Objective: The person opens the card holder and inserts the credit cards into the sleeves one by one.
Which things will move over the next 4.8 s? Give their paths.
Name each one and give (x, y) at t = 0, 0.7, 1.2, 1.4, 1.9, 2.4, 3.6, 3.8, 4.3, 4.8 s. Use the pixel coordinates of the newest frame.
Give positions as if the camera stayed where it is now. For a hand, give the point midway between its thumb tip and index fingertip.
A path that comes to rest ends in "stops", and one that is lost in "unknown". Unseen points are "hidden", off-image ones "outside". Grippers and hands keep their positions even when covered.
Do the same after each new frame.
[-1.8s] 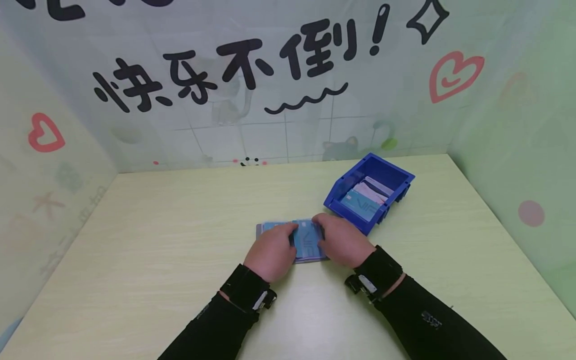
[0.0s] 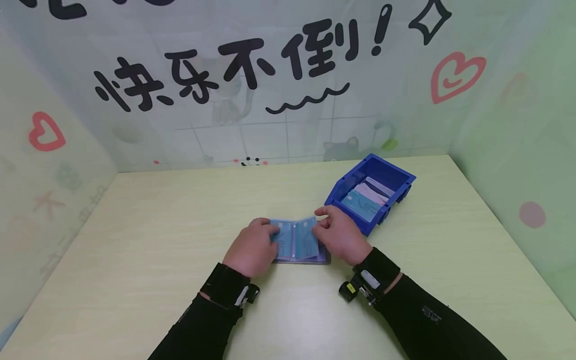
teal credit card: (306, 239) (297, 238) (285, 239) stops
teal credit card: (361, 205) (361, 205) (361, 205) (361, 205) (361, 205) (361, 205) (347, 200) stops
right hand: (310, 219) (292, 225) (287, 241) (286, 244) (287, 243) (327, 201) (355, 201) (355, 201) (356, 203) (354, 198)

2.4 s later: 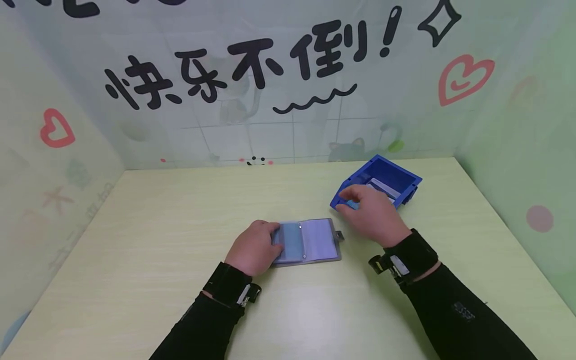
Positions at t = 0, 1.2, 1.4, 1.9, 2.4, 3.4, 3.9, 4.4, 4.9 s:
teal credit card: (353, 205) (354, 200) (354, 200) (353, 200) (355, 201) (322, 220) (309, 237) (308, 237) (302, 238)
right hand: (333, 202) (360, 202) (360, 201) (361, 204) (360, 199) (326, 205) (311, 221) (309, 222) (306, 228)

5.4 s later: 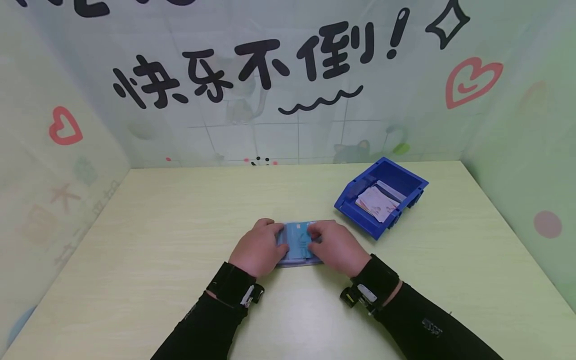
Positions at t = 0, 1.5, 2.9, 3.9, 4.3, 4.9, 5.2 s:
left hand: (282, 233) (282, 233) (286, 222) (301, 239) stops
right hand: (303, 235) (295, 241) (313, 249) (321, 242) (320, 242) (307, 240) (306, 240)

